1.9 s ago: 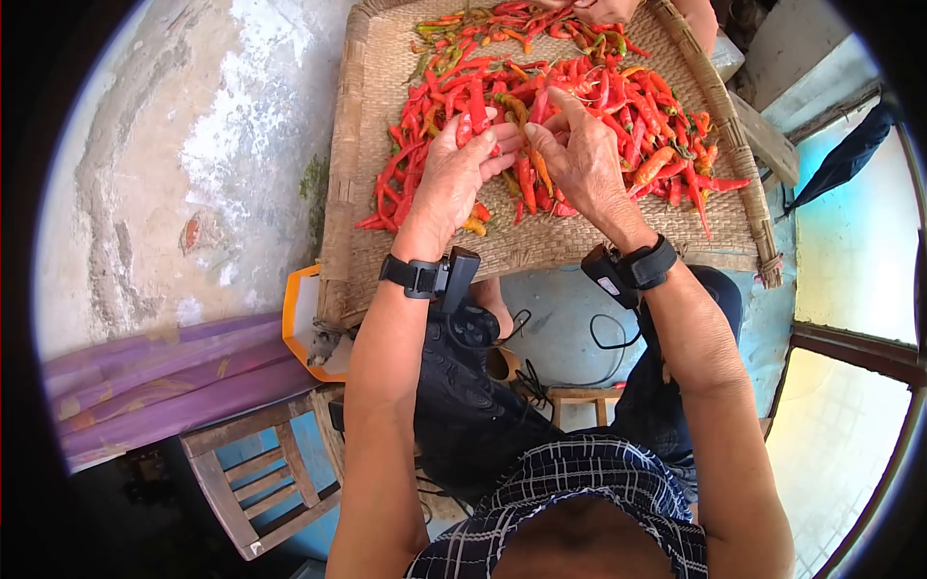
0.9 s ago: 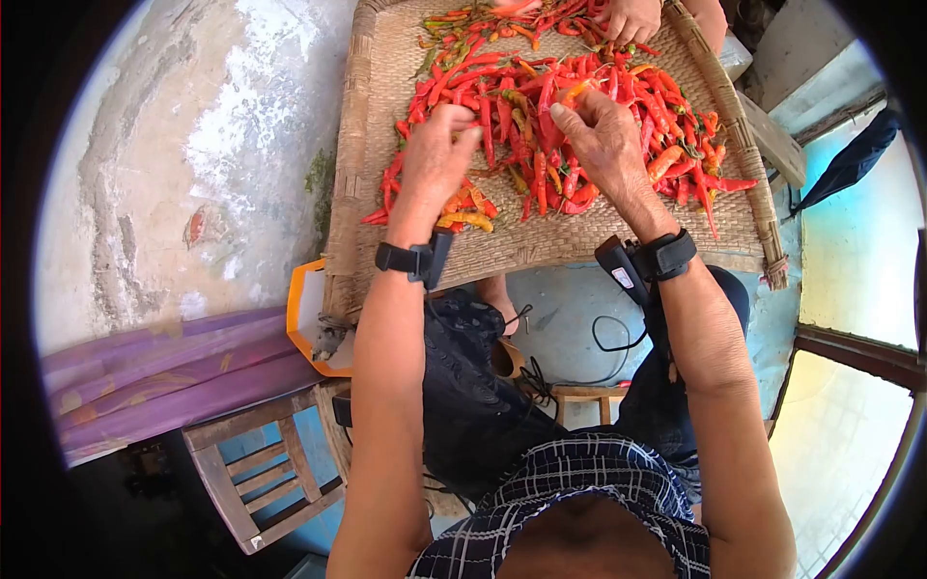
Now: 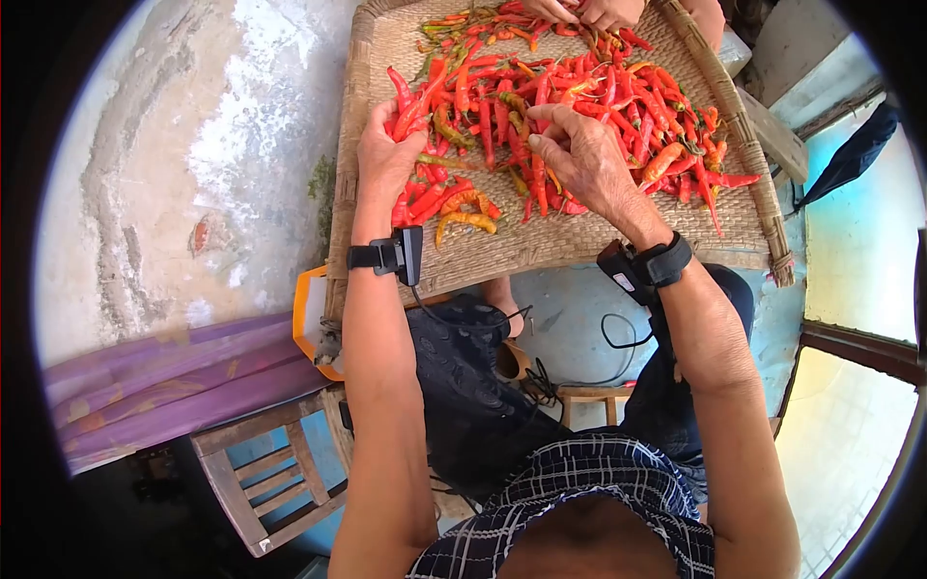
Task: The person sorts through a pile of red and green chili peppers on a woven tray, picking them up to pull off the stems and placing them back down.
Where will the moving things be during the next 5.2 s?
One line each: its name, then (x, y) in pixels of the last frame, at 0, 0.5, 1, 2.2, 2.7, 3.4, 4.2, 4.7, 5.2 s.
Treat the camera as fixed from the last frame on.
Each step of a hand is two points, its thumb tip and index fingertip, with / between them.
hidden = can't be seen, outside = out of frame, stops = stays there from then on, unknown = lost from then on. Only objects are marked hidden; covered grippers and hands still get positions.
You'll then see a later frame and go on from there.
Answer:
bunch of red chili peppers: (411, 107) (494, 133) (433, 119) (445, 124) (493, 131) (468, 128) (498, 131) (464, 130) (460, 143)
green chili pepper: hidden hidden hidden hidden hidden hidden hidden (489, 151) (518, 106)
left hand: (428, 132)/(409, 108) (503, 156)/(494, 121) (452, 120)/(437, 95) (456, 109)/(457, 106) (491, 119)/(502, 110) (479, 110)/(479, 102) (508, 124)/(519, 113) (453, 109)/(477, 99) (454, 112)/(459, 99)
right hand: (538, 142)/(538, 115) (540, 117)/(535, 136) (531, 129)/(551, 93) (533, 132)/(545, 118) (520, 153)/(533, 149) (537, 136)/(545, 139) (531, 145)/(538, 143) (510, 155)/(530, 155) (533, 140)/(544, 136)

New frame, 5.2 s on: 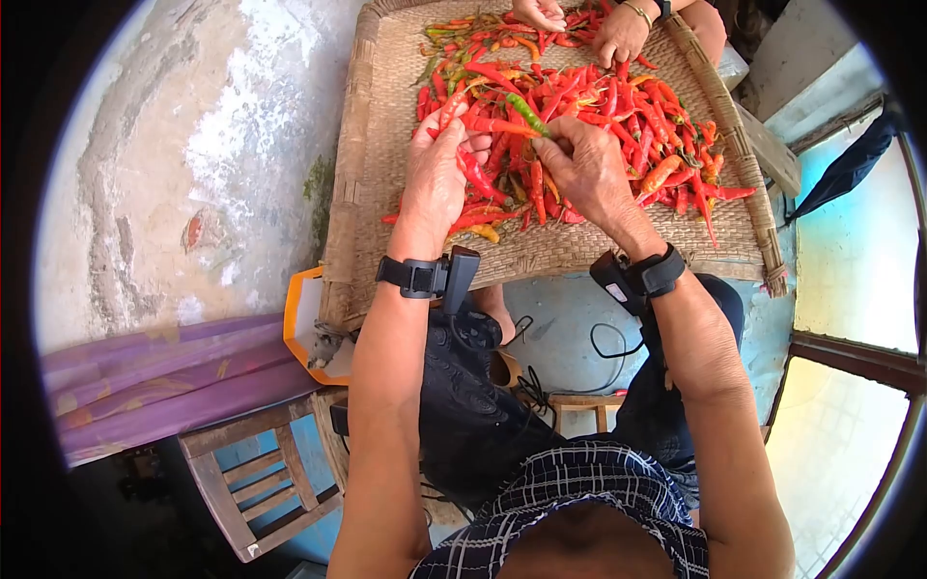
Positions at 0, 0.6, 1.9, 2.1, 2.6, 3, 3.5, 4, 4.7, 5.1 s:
bunch of red chili peppers: (463, 148) (518, 156) hidden hidden hidden hidden hidden hidden hidden hidden
green chili pepper: (526, 113) (513, 120) (523, 131) (535, 112) stops
long red chili pepper: hidden hidden hidden (434, 120) (505, 116) (510, 109) stops
short red chili pepper: hidden hidden hidden hidden hidden hidden hidden (483, 146) (505, 153) hidden
left hand: (460, 117)/(464, 104) (537, 149)/(536, 150) (476, 186)/(490, 165) (453, 154)/(456, 143) (462, 145)/(463, 126) (495, 174)/(476, 161) (480, 188)/(468, 178) (502, 151)/(500, 139) (502, 127)/(502, 125) (514, 193)/(503, 183)
right hand: (537, 148)/(548, 144) (532, 135)/(535, 149) (527, 174)/(523, 143) (534, 158)/(532, 134) (524, 159)/(528, 162) (534, 146)/(533, 130) (542, 147)/(542, 116) (511, 177)/(513, 163) (512, 169)/(519, 160) (543, 134)/(553, 104)

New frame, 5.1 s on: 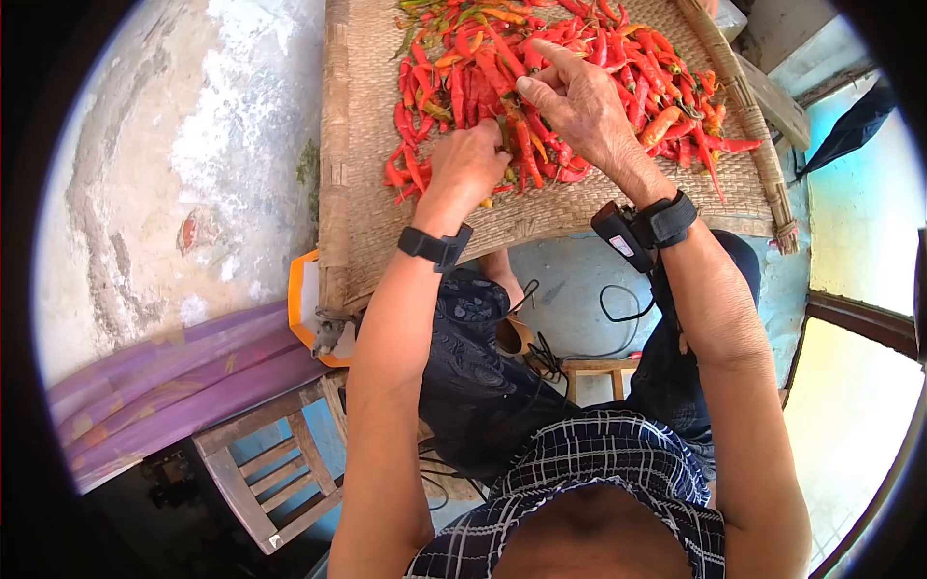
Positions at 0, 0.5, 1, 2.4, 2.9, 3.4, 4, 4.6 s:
bunch of red and orange chili peppers: (458, 183) (458, 183) (480, 182) (411, 144) (391, 137) (431, 141) (464, 135) (485, 147)
small orange chili pepper: hidden hidden hidden (389, 86) (378, 99) (431, 108) (477, 110) (497, 102)
left hand: (504, 154)/(493, 145) (470, 146)/(463, 113) (460, 202)/(469, 155) (402, 106)/(407, 93) (368, 94)/(388, 93) (413, 92)/(436, 83) (461, 90)/(461, 76) (488, 101)/(496, 78)
right hand: (524, 88)/(534, 56) (520, 101)/(520, 90) (515, 114)/(513, 99) (492, 129)/(497, 115) (502, 118)/(506, 109) (496, 128)/(499, 126) (475, 135)/(495, 128) (505, 120)/(516, 119)

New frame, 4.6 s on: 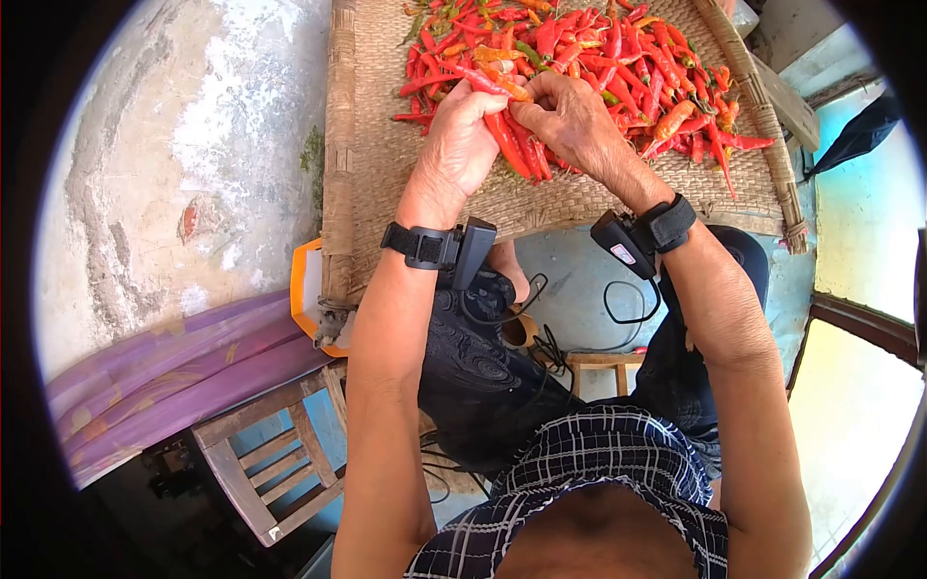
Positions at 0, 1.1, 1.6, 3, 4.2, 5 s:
bunch of red and orange chili peppers: (504, 130) (491, 142) (494, 146) hidden hidden hidden
plump red chili pepper: hidden hidden (487, 158) (491, 89) (499, 104) hidden
left hand: (501, 87)/(510, 64) (494, 81)/(486, 70) (480, 71)/(490, 74) (437, 56)/(449, 49) (478, 99)/(474, 76) (424, 179)/(414, 165)
right hand: (518, 107)/(529, 106) (509, 99)/(530, 94) (496, 122)/(525, 120) (499, 129)/(516, 132) (508, 129)/(513, 107) (510, 124)/(511, 112)

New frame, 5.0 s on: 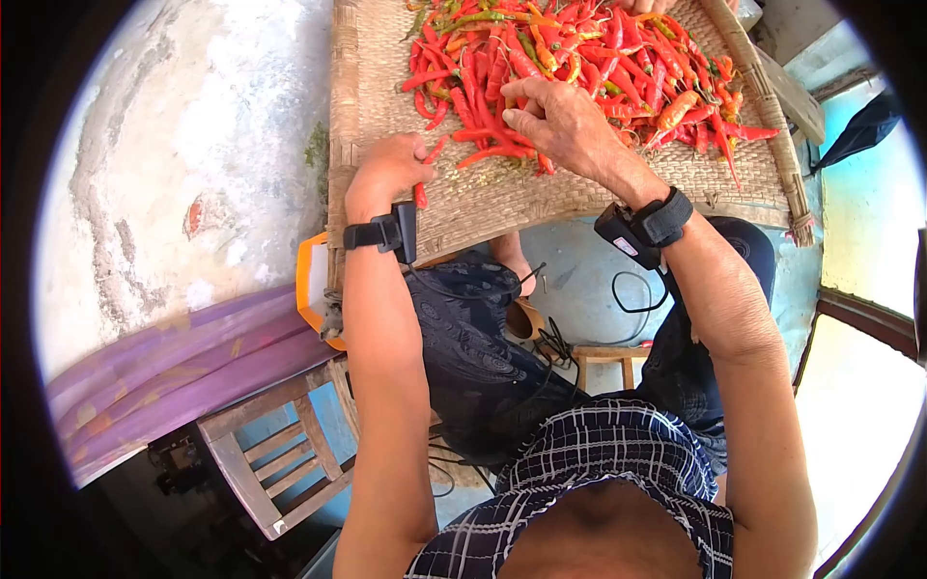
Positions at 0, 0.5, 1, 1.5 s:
small red chili pepper: (422, 185) (475, 115) hidden hidden
left hand: (428, 172)/(417, 158) (482, 114)/(482, 106) (449, 108)/(427, 62) (450, 90)/(445, 74)
right hand: (511, 115)/(513, 103) (489, 145)/(501, 138) (510, 123)/(519, 125) (511, 128)/(515, 119)

